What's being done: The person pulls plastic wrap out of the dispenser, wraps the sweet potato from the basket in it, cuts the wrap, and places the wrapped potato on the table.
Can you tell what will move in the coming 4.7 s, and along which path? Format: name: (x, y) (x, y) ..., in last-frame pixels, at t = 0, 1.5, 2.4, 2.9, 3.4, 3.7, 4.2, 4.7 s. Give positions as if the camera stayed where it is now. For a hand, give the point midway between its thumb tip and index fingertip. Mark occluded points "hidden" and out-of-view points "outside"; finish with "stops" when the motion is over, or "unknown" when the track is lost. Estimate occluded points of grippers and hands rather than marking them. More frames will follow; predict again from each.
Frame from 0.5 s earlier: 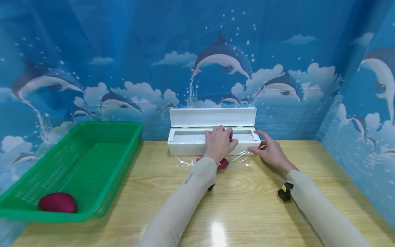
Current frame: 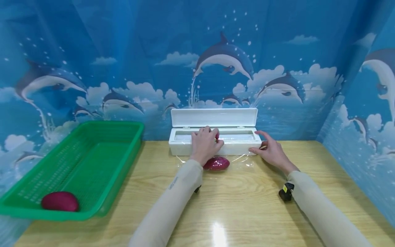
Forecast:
clear plastic wrap sheet: (218, 158) (218, 158) (213, 161) (210, 163) (217, 165) (219, 163) (222, 163) (225, 166)
left hand: (219, 139) (182, 140) (194, 144) (193, 151) (192, 176) (201, 160) (213, 166) (213, 168)
right hand: (253, 140) (253, 140) (253, 140) (256, 148) (261, 164) (252, 158) (251, 166) (251, 166)

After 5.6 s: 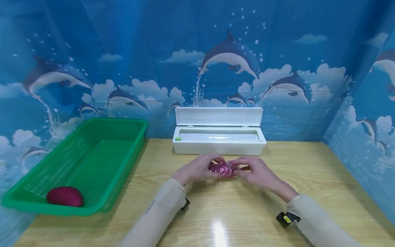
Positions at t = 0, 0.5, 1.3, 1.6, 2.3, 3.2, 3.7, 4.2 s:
left hand: (223, 169) (193, 170) (209, 161) (217, 169) (214, 169) (215, 169) (215, 166) (203, 147)
right hand: (232, 168) (228, 174) (227, 176) (226, 176) (227, 172) (224, 169) (222, 169) (226, 169)

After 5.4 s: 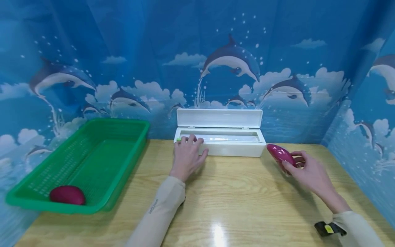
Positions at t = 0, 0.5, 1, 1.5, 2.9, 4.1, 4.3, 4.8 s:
purple sweet potato: (281, 155) (305, 155) (307, 159) (307, 159) (309, 155) (311, 154) (311, 153) (308, 156)
clear plastic wrap sheet: (281, 155) (305, 155) (307, 159) (307, 159) (309, 155) (311, 154) (311, 153) (309, 157)
right hand: (286, 158) (311, 157) (312, 158) (312, 156) (314, 158) (314, 160) (312, 153) (272, 147)

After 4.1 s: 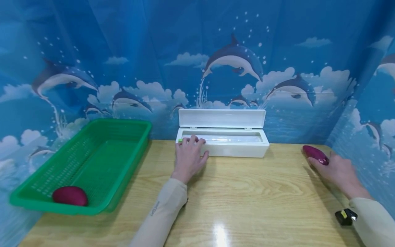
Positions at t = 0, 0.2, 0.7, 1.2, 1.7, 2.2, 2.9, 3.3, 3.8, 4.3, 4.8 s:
clear plastic wrap sheet: hidden hidden hidden hidden (223, 138) (222, 137) (221, 137) (222, 135) (222, 134) (223, 131) (223, 126)
left hand: (206, 147) (205, 146) (209, 141) (206, 136) (196, 137) (192, 135) (188, 134) (188, 129) (186, 125) (185, 118) (184, 111)
right hand: (319, 161) (317, 154) (275, 147) (256, 134) (254, 135) (253, 133) (255, 134) (256, 130) (260, 127) (262, 120) (265, 113)

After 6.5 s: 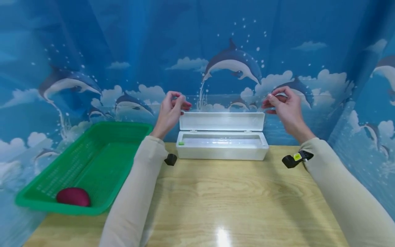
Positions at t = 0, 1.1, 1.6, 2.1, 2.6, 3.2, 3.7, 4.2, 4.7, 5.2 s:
clear plastic wrap sheet: (224, 119) (224, 113) (225, 122) (227, 140) (228, 160) (228, 174) (228, 179) stops
left hand: (182, 95) (180, 88) (180, 102) (180, 135) (186, 163) (193, 178) (194, 198) (192, 202) (192, 204) (190, 194)
right hand: (269, 93) (276, 85) (282, 98) (282, 131) (276, 162) (266, 186) (264, 200) (265, 204) (267, 207) (267, 207)

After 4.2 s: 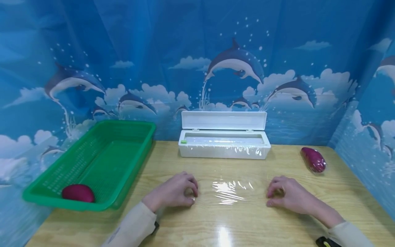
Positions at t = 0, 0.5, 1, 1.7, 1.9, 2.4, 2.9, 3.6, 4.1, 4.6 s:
purple sweet potato: (78, 193) (78, 193) (78, 193) (78, 193) (78, 193) (78, 193) (78, 193) (78, 193) (86, 190) (92, 185)
left hand: (194, 200) (194, 202) (192, 192) (180, 185) (176, 181) (161, 169) (132, 162) (94, 181) (92, 191) (98, 184)
right hand: (267, 202) (268, 206) (268, 205) (271, 203) (272, 203) (266, 188) (264, 191) stops

